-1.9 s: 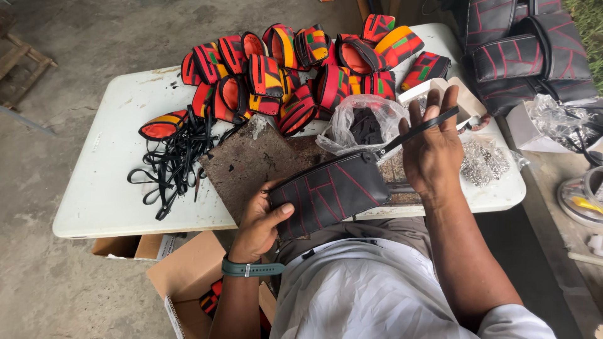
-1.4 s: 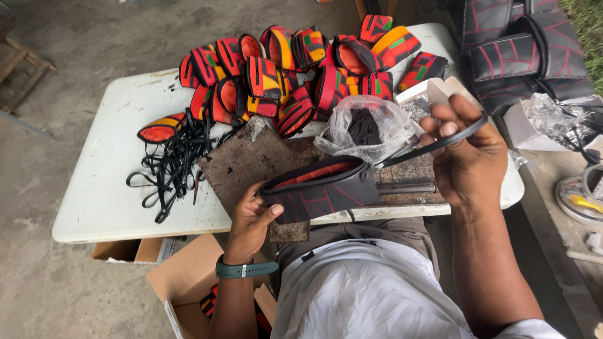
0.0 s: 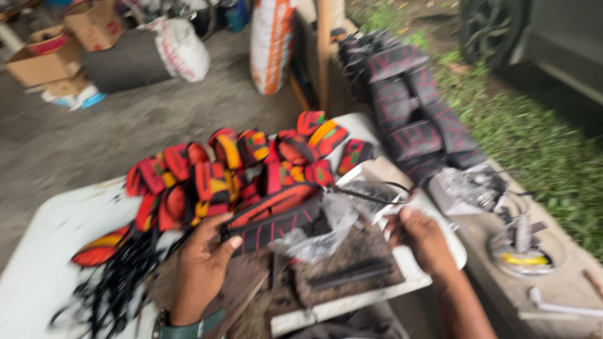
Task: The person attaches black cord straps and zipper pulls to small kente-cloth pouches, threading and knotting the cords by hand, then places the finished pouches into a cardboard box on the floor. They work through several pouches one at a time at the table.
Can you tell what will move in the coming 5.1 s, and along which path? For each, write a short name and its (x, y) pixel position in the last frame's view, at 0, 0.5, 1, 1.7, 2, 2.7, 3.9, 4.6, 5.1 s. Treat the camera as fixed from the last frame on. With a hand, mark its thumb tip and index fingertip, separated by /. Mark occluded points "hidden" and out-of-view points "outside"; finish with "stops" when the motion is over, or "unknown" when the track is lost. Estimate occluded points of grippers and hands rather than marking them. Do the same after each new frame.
black pouch with red stitching and wrist strap: (275, 220) (423, 25) (409, 100) (405, 62) (408, 70) (401, 61) hidden (402, 76) hidden
black pouch with red stitching: (412, 141) (412, 141) (412, 141) (412, 141) (412, 141) (412, 141) (417, 149) (375, 192) (316, 180)
black pouch with red stitching: (450, 130) (450, 130) (450, 130) (450, 130) (450, 130) (450, 130) (454, 128) (401, 175) (389, 175)
white pen: hidden (361, 225) (361, 225) (361, 225) (361, 225) (361, 225) (361, 225) (361, 225) (368, 204)
left hand: (242, 240)/(234, 217) (393, 42)/(395, 8) (384, 120)/(373, 106) (384, 81)/(379, 66) (384, 87)/(377, 74) (373, 83)/(365, 69) (400, 149)/(392, 142) (373, 191)/(364, 186) (289, 183)/(277, 152)

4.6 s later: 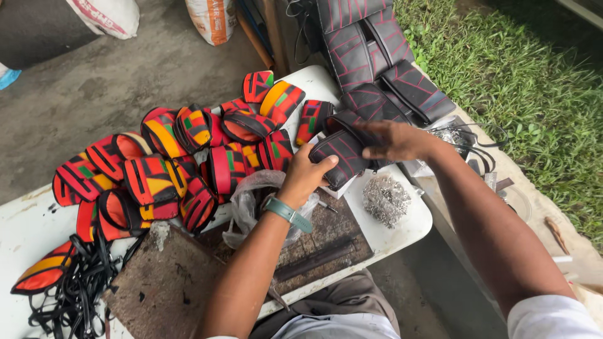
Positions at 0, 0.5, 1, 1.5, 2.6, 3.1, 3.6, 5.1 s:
black pouch with red stitching: (337, 158) (254, 176) (173, 266) (182, 293) (212, 261) (226, 254) (222, 255) (230, 258)
black pouch with red stitching: (363, 137) (350, 137) (355, 136) stops
white pen: (324, 204) (330, 177) (335, 151) (340, 126) (338, 109) (272, 170) (201, 214) (319, 139)
left hand: (334, 159)/(325, 152) (222, 185)/(198, 148) (133, 305)/(133, 287) outside/(154, 336) (195, 284)/(200, 273) (187, 262)/(204, 252) (186, 249)/(198, 250) (219, 281)/(220, 271)
right hand: (367, 155)/(361, 125) (363, 158)/(359, 119) (328, 187)/(330, 185) (357, 143)/(361, 139) (322, 138)/(328, 137) (272, 209)/(260, 195) (217, 255)/(212, 248) (330, 154)/(333, 141)

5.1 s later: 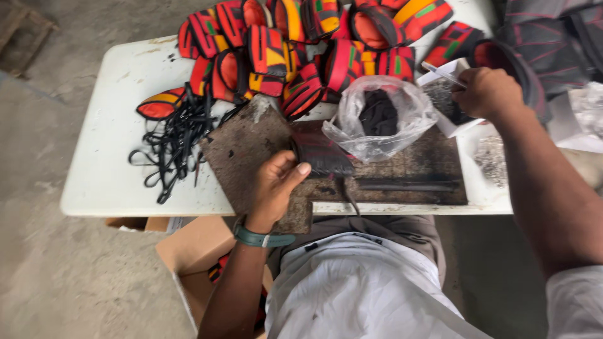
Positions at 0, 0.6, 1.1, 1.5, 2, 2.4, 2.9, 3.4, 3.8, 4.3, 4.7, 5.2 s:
black pouch with red stitching: (320, 153) (321, 147) (319, 166) (379, 152) (366, 174) (368, 177) (371, 174) (360, 167) (369, 170) (373, 166) (305, 178) (258, 176)
white pen: (445, 75) (445, 97) stops
left hand: (305, 169)/(307, 161) (319, 179)/(321, 158) (331, 186)/(330, 160) (357, 207)/(375, 183) (370, 173)/(357, 153) (372, 177)/(362, 156) (377, 171)/(366, 146) (364, 159)/(354, 138) (376, 162)/(364, 141) (386, 168)/(354, 135) (299, 176)/(282, 167) (251, 162)/(240, 159)
right hand: (452, 95)/(462, 83) (367, 206)/(376, 182) (345, 213)/(343, 173) (364, 212)/(381, 192) (484, 158)/(482, 143) (480, 147)/(487, 146) (512, 130)/(508, 125) (423, 166)/(421, 156) (400, 165)/(408, 157) (397, 174)/(418, 162) (494, 134)/(494, 129) (495, 133)/(502, 131)

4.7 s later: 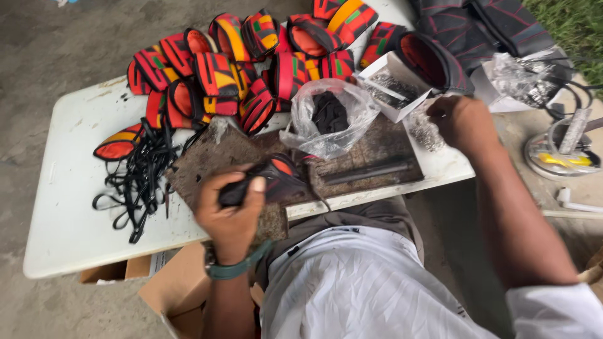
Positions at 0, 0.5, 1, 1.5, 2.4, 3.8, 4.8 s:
black pouch with red stitching: (266, 183) (223, 192) (262, 190) (255, 203) (284, 198) (300, 173) (182, 139)
left hand: (260, 182)/(241, 176) (214, 179)/(203, 179) (210, 177)/(199, 163) (252, 191)/(231, 177) (237, 179)/(250, 169) (300, 174)/(284, 169) (200, 184)/(196, 182)
right hand: (432, 113)/(431, 109) (436, 113)/(442, 110) (431, 116)/(441, 116) (430, 115)/(440, 115) (430, 115)/(435, 115) (331, 174)/(334, 152) (340, 161)/(342, 151)

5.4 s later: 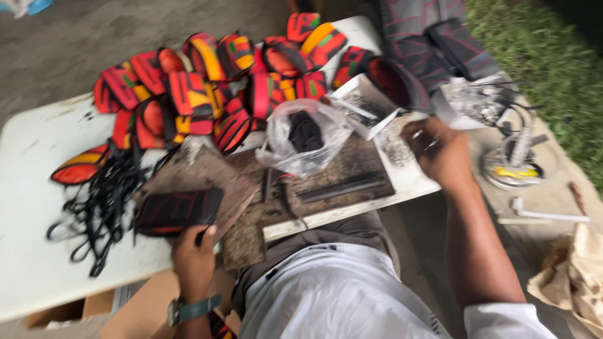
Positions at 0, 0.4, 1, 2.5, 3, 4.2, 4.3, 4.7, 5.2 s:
black wrist strap with metal clasp: hidden hidden (502, 111) (448, 102) (336, 153) (253, 186) (252, 185) (258, 173) (242, 199)
left hand: (213, 227)/(206, 228) (186, 232)/(179, 240) (208, 228)/(201, 231) (436, 93)/(457, 109) (342, 180)/(339, 177) (278, 200)/(275, 195) (277, 198)/(275, 192) (280, 191)/(279, 181) (278, 191)/(269, 186)
right hand: (413, 139)/(412, 135) (497, 88)/(490, 77) (490, 102)/(484, 84) (461, 111)/(460, 101) (365, 171)/(356, 157) (362, 97)/(362, 94) (342, 95)/(341, 89) (305, 130)/(306, 130) (303, 144)/(304, 136)

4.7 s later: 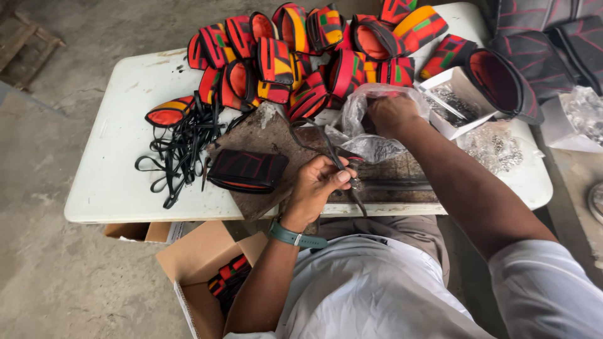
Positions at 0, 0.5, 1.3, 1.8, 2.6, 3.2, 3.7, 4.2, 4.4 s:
black wrist strap with metal clasp: (328, 151) (310, 173) (344, 169) (353, 172) (351, 196) (360, 205) (365, 210) stops
small black leather tab: hidden hidden (416, 117) (372, 164) (382, 169) (384, 167) (377, 173) stops
left hand: (346, 173)/(346, 164) (346, 173)/(338, 165) (360, 173)/(340, 134) (363, 173)/(360, 161) (358, 169)/(350, 168) (366, 172)/(364, 162) (363, 173)/(369, 167) (359, 174)/(361, 170) (364, 178)/(362, 175)
right hand: (378, 118)/(378, 118) (372, 132)/(374, 124) (419, 114)/(416, 103) (373, 167)/(368, 162) (383, 173)/(383, 163) (387, 166)/(389, 151) (382, 184)/(381, 172) (390, 171)/(384, 163) (385, 180)/(379, 168)

